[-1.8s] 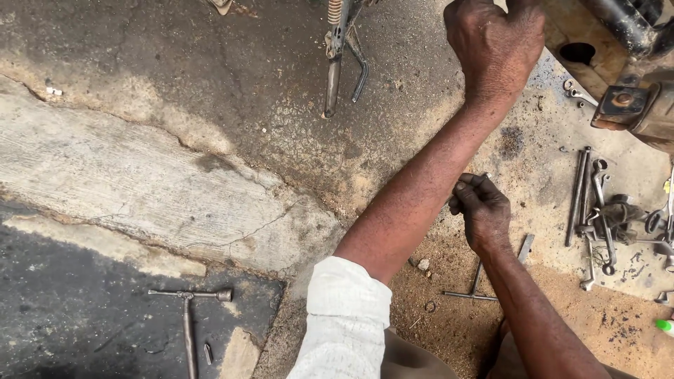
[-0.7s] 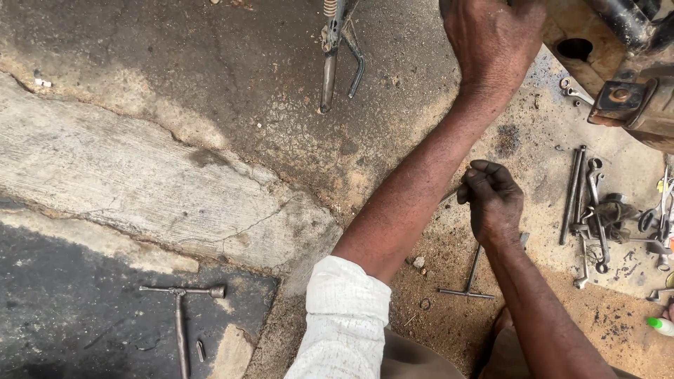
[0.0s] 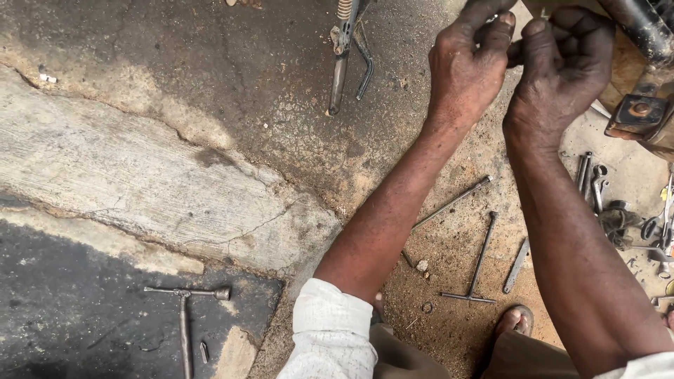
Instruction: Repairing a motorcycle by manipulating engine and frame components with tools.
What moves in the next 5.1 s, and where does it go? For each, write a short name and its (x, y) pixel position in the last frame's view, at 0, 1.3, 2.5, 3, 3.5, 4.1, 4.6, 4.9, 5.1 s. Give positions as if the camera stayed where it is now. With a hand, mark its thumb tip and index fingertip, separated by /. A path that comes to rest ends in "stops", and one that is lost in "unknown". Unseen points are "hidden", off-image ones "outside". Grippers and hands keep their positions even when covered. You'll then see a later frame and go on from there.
long steel T-handle socket wrench: (482, 256) (482, 256) (482, 256) (482, 256) (483, 241) (465, 196) (541, 137) (535, 127) (529, 125)
left hand: (506, 22)/(507, 4) (560, 11)/outside outside (525, 40)/(511, 51) (538, 18)/(522, 32) (524, 4)/(526, 4) (520, 10)/(514, 9) (528, 6)/(518, 13) (520, 8)/(513, 17)
right hand: (534, 25)/(552, 20) outside (548, 0)/(542, 2) (550, 61)/(530, 64) (470, 251)/(474, 255) (450, 235)/(444, 214) (459, 187)/(474, 163) (457, 179)/(470, 157) (453, 180)/(468, 157)

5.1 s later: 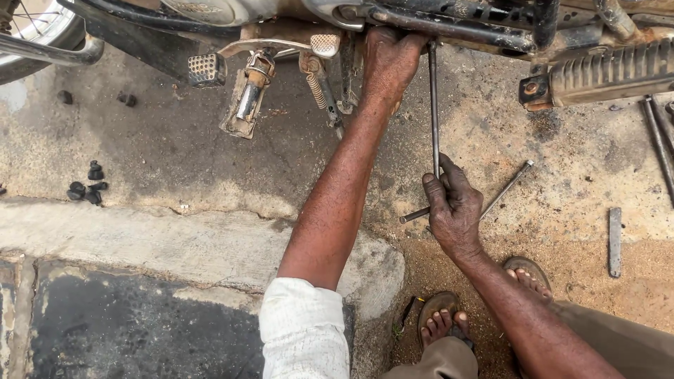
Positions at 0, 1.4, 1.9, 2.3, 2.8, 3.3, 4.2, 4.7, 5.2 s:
long steel T-handle socket wrench: (435, 124) (428, 124) (423, 122) (421, 126) (397, 134) (357, 163) (343, 140) (332, 149) (331, 164)
left hand: (421, 39)/(422, 45) (415, 40)/(415, 57) (425, 53)/(430, 43) (430, 56)/(432, 41) (392, 153)/(390, 131) (414, 214)/(397, 182) (422, 169)/(415, 152) (401, 157)/(389, 141) (391, 192)/(389, 168)
right hand: (428, 180)/(437, 157) (424, 180)/(432, 158) (418, 170)/(424, 148) (433, 169)/(424, 153) (436, 148)/(407, 140) (434, 132)/(408, 142) (439, 99)/(425, 122) (438, 61)/(422, 75) (449, 43)/(444, 65)

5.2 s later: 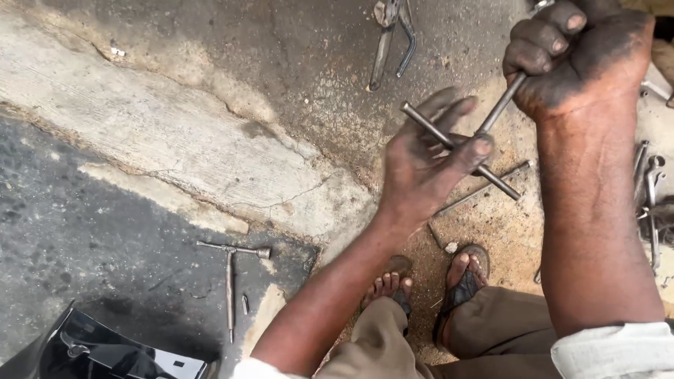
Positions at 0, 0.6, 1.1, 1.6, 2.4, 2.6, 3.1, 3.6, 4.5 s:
long steel T-handle socket wrench: (518, 81) (541, 49) (522, 75) (520, 79) (521, 65) (521, 60) (524, 68) (525, 62) (522, 44)
left hand: (466, 151)/(452, 118) (520, 94)/(517, 84) (504, 127)/(505, 89) (505, 132)/(502, 88) (483, 179)/(492, 134) (493, 138)/(495, 107) (503, 151)/(493, 104) (496, 126)/(497, 80) (481, 142)/(495, 103)
right hand: outside/(593, 13) outside outside outside/(574, 2) outside outside outside outside outside

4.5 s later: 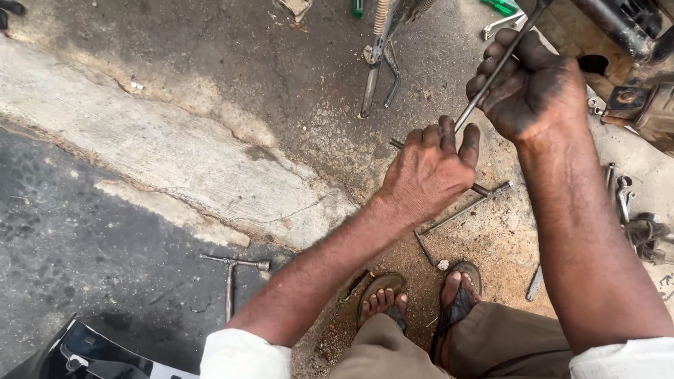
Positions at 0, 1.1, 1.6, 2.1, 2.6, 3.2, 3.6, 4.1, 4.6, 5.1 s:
long steel T-handle socket wrench: (492, 79) (493, 85) (487, 77) (488, 85) (489, 83) (483, 74) (488, 79) (500, 79) (497, 70) (498, 67)
left hand: (465, 160)/(474, 126) (480, 175)/(447, 125) (468, 159)/(446, 117) (463, 162)/(457, 148) (454, 163)/(456, 147) (441, 175)/(408, 145) (466, 162)/(438, 122) (469, 147)/(469, 129) (449, 175)/(391, 142) (445, 141)/(453, 118)
right hand: (529, 36)/(502, 33) (535, 24)/(519, 19) (529, 26)/(509, 24) (531, 30)/(509, 29) (533, 27)/(515, 24) (528, 24)/(513, 19) (533, 24)/(517, 21) stops

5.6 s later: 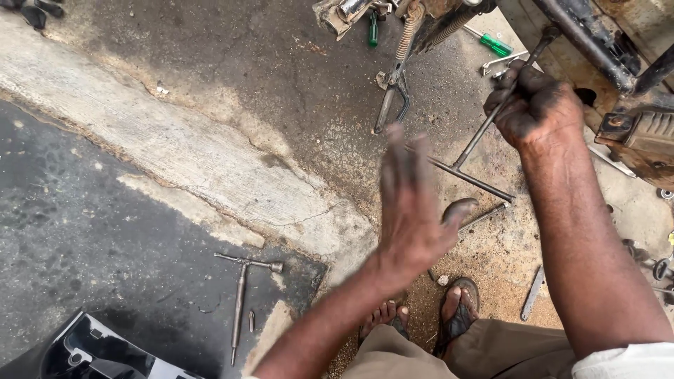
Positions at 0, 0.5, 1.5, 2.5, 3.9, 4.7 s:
long steel T-handle socket wrench: (499, 105) (502, 111) (502, 111) (511, 106) (510, 110) (512, 113)
left hand: (451, 188)/(455, 141) (474, 168)/(475, 151) (471, 186)/(479, 160) (495, 167)/(518, 124) (490, 161)/(499, 150) (494, 170)/(467, 144)
right hand: (530, 73)/(521, 68) (534, 72)/(522, 67) (531, 73)/(515, 70) (540, 71)/(523, 70) stops

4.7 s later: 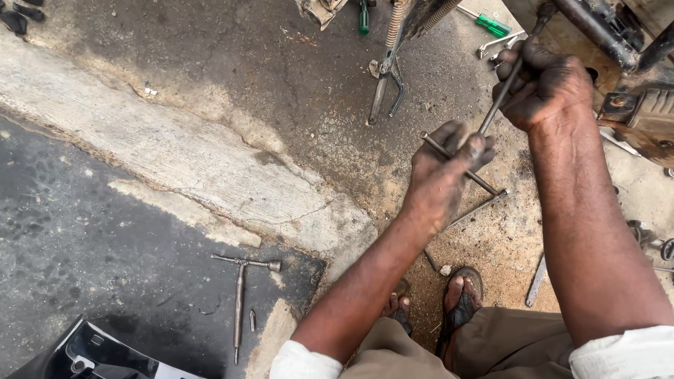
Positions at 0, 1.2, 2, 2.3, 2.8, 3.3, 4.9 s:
long steel T-handle socket wrench: (504, 92) (500, 95) (492, 95) (499, 99) (503, 98) (493, 97) (496, 102)
left hand: (487, 152)/(460, 126) (477, 183)/(458, 167) (458, 166)/(447, 162) (436, 158)/(464, 183) (446, 157)/(481, 174) (440, 161)/(453, 176) (460, 183)/(440, 177)
right hand: (535, 42)/(524, 45) (523, 55)/(510, 59) (512, 64)/(497, 65) (513, 58)/(507, 67) (525, 62)/(503, 66) (506, 74)/(497, 78) (503, 68)/(510, 86)

